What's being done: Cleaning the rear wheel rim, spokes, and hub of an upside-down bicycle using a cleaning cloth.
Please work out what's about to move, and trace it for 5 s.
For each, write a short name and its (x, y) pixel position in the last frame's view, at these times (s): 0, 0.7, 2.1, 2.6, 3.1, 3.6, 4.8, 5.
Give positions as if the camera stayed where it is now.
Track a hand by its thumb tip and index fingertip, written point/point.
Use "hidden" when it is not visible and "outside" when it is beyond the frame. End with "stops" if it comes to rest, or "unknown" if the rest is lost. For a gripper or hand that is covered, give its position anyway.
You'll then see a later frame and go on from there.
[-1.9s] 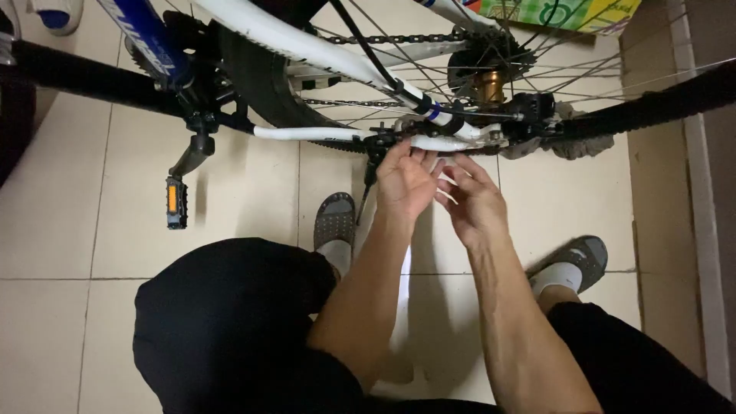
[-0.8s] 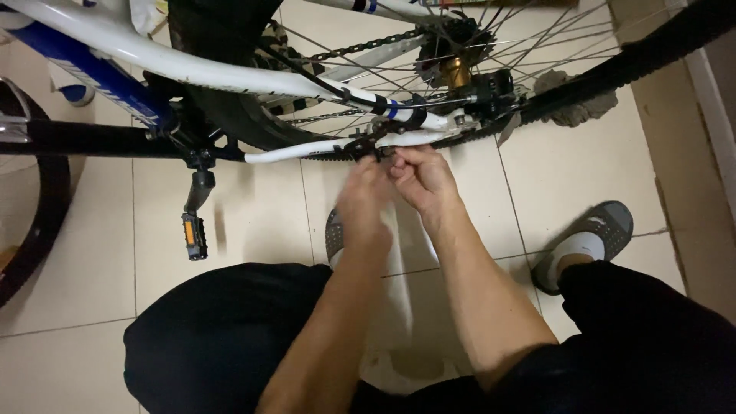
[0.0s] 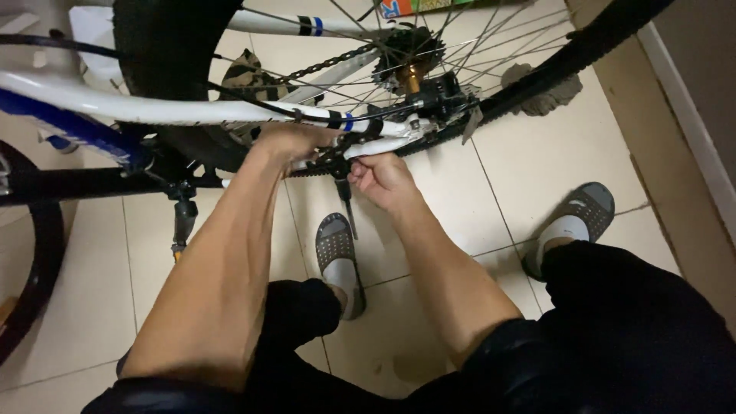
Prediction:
grey-brown cleaning cloth: (471, 123) (469, 123) (497, 53) (489, 109) (508, 44) (477, 111) (496, 86) (496, 87)
left hand: (337, 136)/(316, 135) (317, 131)/(318, 137) (346, 134)/(349, 132) (318, 121)/(330, 102) (344, 115)/(354, 108) (321, 128)/(322, 118) (343, 122)/(354, 109) (333, 117)/(336, 106)
right hand: (355, 157)/(357, 150) (363, 155)/(363, 148) outside (489, 127)/(500, 124) (572, 6)/outside (494, 116)/(490, 121) (521, 67)/(508, 85) (528, 59)/(522, 75)

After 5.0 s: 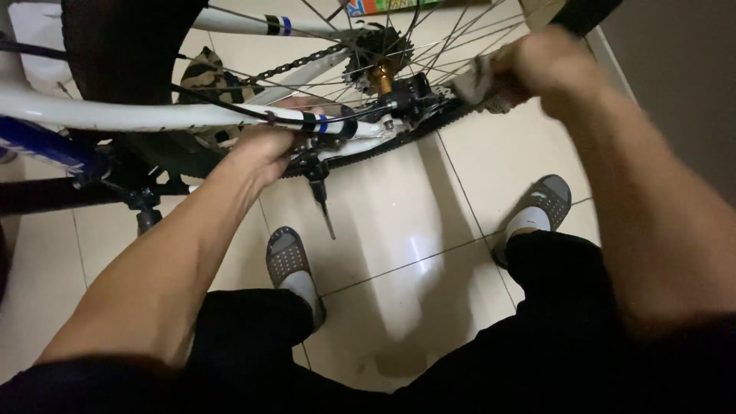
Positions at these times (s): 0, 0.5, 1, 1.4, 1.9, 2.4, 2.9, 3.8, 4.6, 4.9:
grey-brown cleaning cloth: (471, 83) (472, 93) (472, 72) (430, 78) (365, 108) (363, 105) (365, 101) (376, 82) (479, 70) (472, 55)
left hand: (312, 115)/(314, 104) (323, 118)/(324, 111) (320, 116)/(323, 100) (319, 115)/(321, 101) (341, 108)/(347, 106) (334, 126)/(354, 99) (304, 161)/(306, 158) (356, 89)/(351, 89) (375, 78)/(374, 87) (374, 64)/(373, 74)
right hand: (501, 56)/(496, 71) (498, 95)/(498, 87) (489, 66)/(473, 63) (454, 71)/(418, 69) (379, 87)/(369, 72) (389, 92)/(385, 86) (394, 84)/(385, 76) (445, 69)/(431, 45) (528, 60)/(531, 40) (524, 32)/(515, 7)

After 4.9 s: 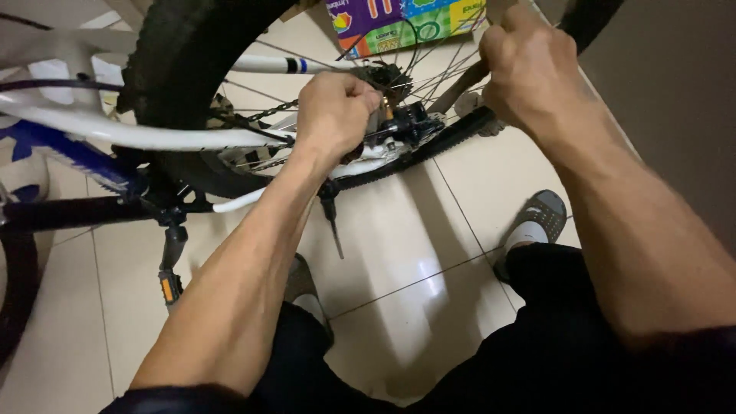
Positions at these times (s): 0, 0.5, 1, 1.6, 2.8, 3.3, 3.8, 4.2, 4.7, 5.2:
grey-brown cleaning cloth: (457, 89) (451, 98) (361, 104) (365, 105) (492, 93) (489, 134) (485, 179) (522, 90) (351, 96) (283, 122)
left hand: (372, 99)/(371, 106) (364, 111)/(367, 116) (337, 69)/(343, 64) (339, 80)/(353, 78) (355, 132)/(347, 133) (469, 151)/(467, 103) (443, 174)/(468, 144) (420, 236)/(404, 215) (387, 238)/(375, 238) (310, 216)/(310, 203)
right hand: (501, 68)/(492, 48) (501, 88)/(484, 74) (483, 122)/(465, 119) (483, 110)/(464, 107) unknown

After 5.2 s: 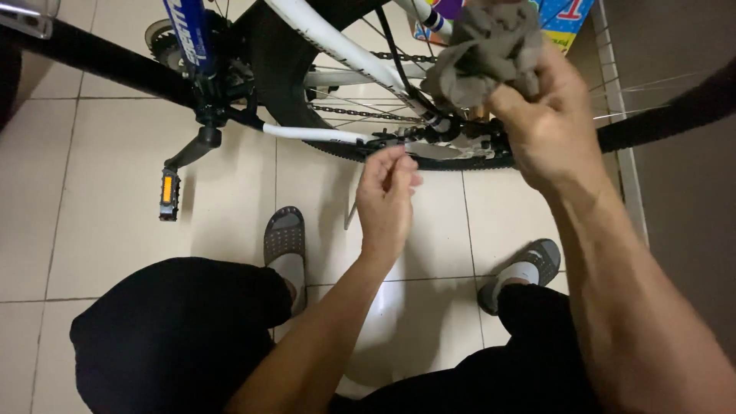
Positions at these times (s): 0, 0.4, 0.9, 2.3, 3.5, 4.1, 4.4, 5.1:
grey-brown cleaning cloth: (485, 55) (468, 93) (467, 90) (503, 107) (514, 109) (514, 104) (533, 101) (555, 126)
left hand: (404, 165)/(404, 153) (405, 124)/(408, 106) (393, 118)/(398, 117) (397, 141)/(401, 124) (412, 147)/(422, 150) (409, 173)/(411, 176) (415, 165)/(415, 165) (417, 166)/(419, 165)
right hand: (485, 100)/(482, 50) (471, 112)/(480, 112) (526, 83)/(529, 63) (563, 97)/(581, 79) (556, 116)/(558, 97) (546, 96)/(546, 86) (604, 86)/(600, 72) (595, 142)/(589, 123)

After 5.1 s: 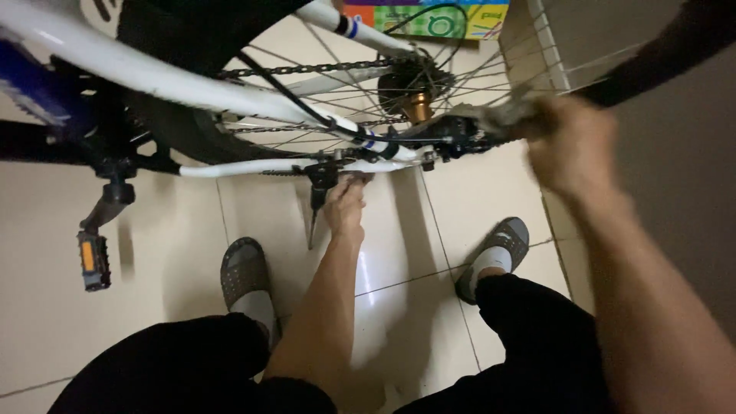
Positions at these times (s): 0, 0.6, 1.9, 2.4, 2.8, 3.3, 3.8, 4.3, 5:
grey-brown cleaning cloth: (497, 118) (484, 123) (551, 125) (497, 149) (480, 156) (448, 173) (427, 188) (384, 246) (430, 287)
left hand: (359, 181)/(361, 179) (356, 191)/(357, 195) (350, 181)/(354, 178) (352, 180)/(350, 184) (360, 166)/(362, 170) (369, 178)/(368, 183) (373, 185)/(370, 190) (355, 253)/(358, 247) (439, 273)/(428, 273)
right hand: (541, 134)/(531, 113) (506, 145)/(500, 124) (637, 130)/(641, 108) (531, 173)/(525, 156) (496, 177)/(490, 163) (449, 199)/(450, 184) (426, 200)/(431, 199) (391, 296)/(389, 295) (433, 268)/(401, 270)

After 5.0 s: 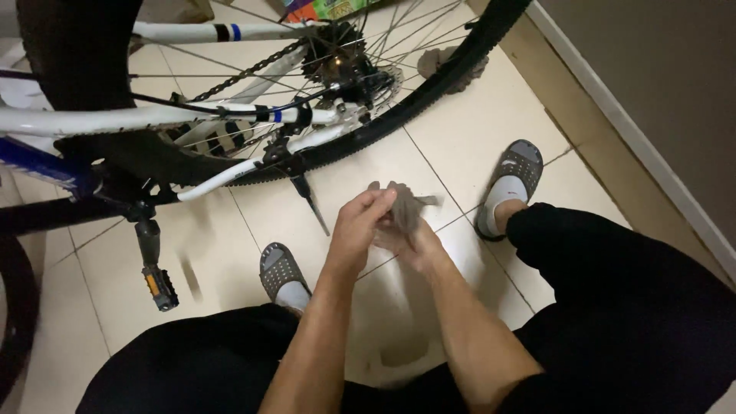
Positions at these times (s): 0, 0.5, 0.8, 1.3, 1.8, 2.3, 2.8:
grey-brown cleaning cloth: (403, 209) (374, 222) (373, 212) (425, 186) (468, 116) outside outside
left hand: (391, 188)/(391, 195) (380, 208)/(372, 207) (364, 204)/(364, 189) (357, 179)/(335, 150) outside outside (166, 5)/outside
right hand: (405, 194)/(384, 208) (377, 207)/(368, 205) (365, 227)/(369, 213) (433, 171)/(435, 163) (484, 102)/(484, 88) (482, 13)/outside (472, 12)/outside

